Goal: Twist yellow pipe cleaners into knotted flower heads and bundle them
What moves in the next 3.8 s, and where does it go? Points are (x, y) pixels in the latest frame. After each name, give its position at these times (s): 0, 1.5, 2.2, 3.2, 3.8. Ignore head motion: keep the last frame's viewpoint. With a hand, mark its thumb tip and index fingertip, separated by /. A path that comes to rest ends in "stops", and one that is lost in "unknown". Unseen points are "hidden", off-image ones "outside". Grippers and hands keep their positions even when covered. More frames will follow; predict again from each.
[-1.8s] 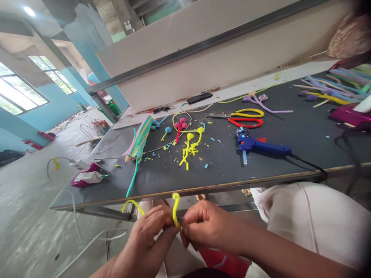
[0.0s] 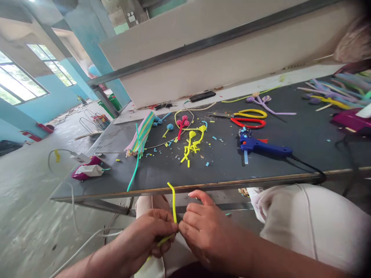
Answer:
yellow pipe cleaner flower with long stem: (175, 221) (231, 160) (224, 167) (223, 161) (231, 145)
left hand: (182, 225)/(169, 231) (209, 170)/(219, 166) (221, 158)/(213, 169) (215, 145)/(213, 157) (232, 159)/(227, 160)
right hand: (185, 231)/(185, 238) (218, 161)/(223, 169) (225, 164)/(228, 178) (220, 164)/(223, 174) (228, 148)/(227, 157)

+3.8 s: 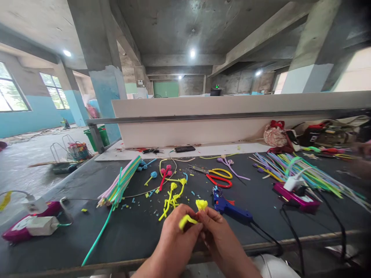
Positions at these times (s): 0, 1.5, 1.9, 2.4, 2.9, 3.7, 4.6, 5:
yellow pipe cleaner flower with long stem: (201, 208) (190, 212) (187, 217) (184, 219) (189, 221) (188, 216) (187, 218) (192, 219)
left hand: (201, 223)/(197, 223) (186, 229)/(191, 231) (188, 226)/(185, 235) (187, 232)/(183, 242) (190, 231)/(186, 240) (190, 228)/(189, 234) (188, 229)/(185, 241) (191, 232)/(190, 240)
right hand: (198, 211)/(197, 219) (191, 216)/(192, 225) (187, 222)/(190, 232) (187, 219)/(188, 230) (187, 228)/(187, 230) (190, 216)/(190, 223) (186, 225)/(185, 228) (186, 223)/(192, 232)

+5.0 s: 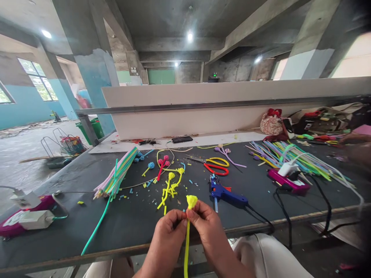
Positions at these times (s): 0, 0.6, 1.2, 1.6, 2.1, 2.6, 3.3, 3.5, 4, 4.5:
yellow pipe cleaner flower with long stem: (191, 206) (184, 199) (182, 203) (156, 169) (157, 162) (155, 161) (159, 163) (151, 159) (152, 159) (154, 160)
yellow pipe cleaner flower with short stem: (180, 174) (180, 174) (180, 174) (180, 174) (180, 174) (182, 193) (179, 172) (179, 171) (179, 171) (183, 158)
left hand: (190, 218)/(189, 225) (183, 211)/(183, 216) (180, 212)/(180, 218) (161, 176)/(156, 183) (157, 167)/(156, 171) (155, 166)/(154, 169) (158, 166)/(157, 171) (152, 163)/(151, 167) (152, 163)/(151, 167) (156, 164)/(155, 168)
right hand: (185, 210)/(191, 217) (181, 213)/(178, 206) (181, 218)/(179, 202) (186, 204)/(184, 195) (183, 173)/(182, 175) (182, 181)/(179, 176) (168, 188)/(170, 190) (168, 182)/(171, 185) (179, 176)/(178, 178) (183, 164)/(183, 169)

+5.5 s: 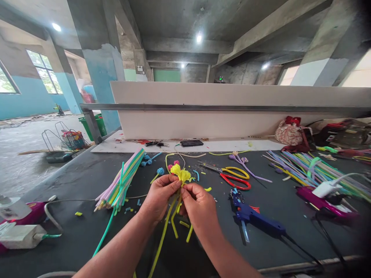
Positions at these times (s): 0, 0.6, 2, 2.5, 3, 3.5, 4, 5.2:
yellow pipe cleaner flower with long stem: (177, 172) (176, 171) (184, 174) (185, 175) (187, 174) (189, 173) (189, 175) (197, 205)
yellow pipe cleaner flower with short stem: (185, 177) (182, 176) (191, 180) (193, 180) (193, 180) (194, 179) (194, 180) (200, 196)
left hand: (183, 183)/(178, 183) (183, 182)/(181, 185) (187, 188)/(184, 187) (188, 187)/(184, 189) (187, 187)/(184, 189) (187, 190)/(187, 188) (185, 188)/(185, 190) (186, 200)/(190, 207)
right hand: (180, 187)/(179, 192) (193, 189)/(188, 186) (186, 186)/(185, 190) (188, 183)/(187, 186) (187, 184)/(186, 188) (187, 186)/(186, 191) (187, 187)/(185, 191) (196, 205)/(191, 207)

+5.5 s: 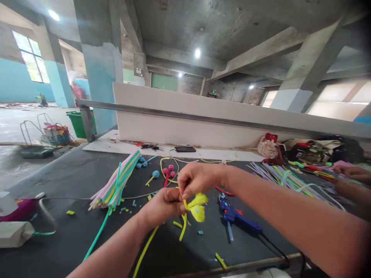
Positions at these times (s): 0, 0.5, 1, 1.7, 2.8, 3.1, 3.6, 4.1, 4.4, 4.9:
yellow pipe cleaner flower with long stem: (196, 212) (178, 175) (187, 175) (185, 185) (195, 183) (192, 184) (192, 185) (191, 188) (194, 190) (195, 186)
yellow pipe cleaner flower with short stem: (199, 200) (184, 170) (190, 182) (192, 189) (201, 188) (198, 190) (198, 191) (197, 193) (199, 196) (203, 192)
left hand: (191, 208)/(186, 211) (178, 180)/(174, 187) (185, 186)/(181, 193) (188, 196)/(192, 196) (192, 195)/(191, 196) (194, 198)/(189, 203) (187, 199)/(187, 205) (185, 203)/(187, 211) (186, 203)/(189, 212) (191, 200)/(193, 201)
right hand: (187, 199)/(185, 197) (179, 185)/(178, 186) (183, 186)/(183, 186) (186, 197)/(185, 200) (193, 194)/(192, 194) (190, 195)/(189, 198) (190, 196)/(190, 198) (191, 205)/(198, 208) (192, 206)/(195, 207) (195, 195)/(196, 201)

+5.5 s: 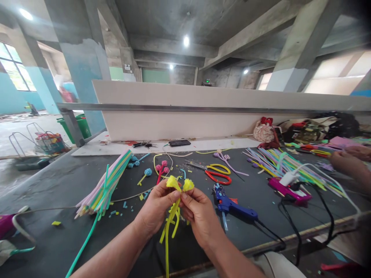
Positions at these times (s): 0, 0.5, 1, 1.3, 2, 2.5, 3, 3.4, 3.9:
yellow pipe cleaner flower with long stem: (173, 185) (176, 183) (178, 183) (181, 185) (173, 181) (186, 181) (214, 255) (147, 261) (178, 173)
yellow pipe cleaner flower with short stem: (187, 185) (189, 187) (191, 187) (194, 189) (185, 184) (192, 179) (209, 225) (199, 201) (189, 176)
left hand: (181, 193)/(180, 187) (183, 193)/(180, 197) (183, 194)/(180, 197) (185, 196)/(183, 199) (179, 189)/(178, 192) (190, 188)/(183, 193) (198, 241)/(198, 244) (184, 221)/(182, 225) (184, 187)/(178, 192)
right hand: (181, 192)/(183, 198) (183, 188)/(185, 187) (184, 189)/(186, 188) (184, 190)/(186, 188) (182, 190)/(184, 191) (191, 191)/(191, 191) (198, 215)/(199, 227) (197, 220)/(196, 234) (191, 190)/(189, 194)

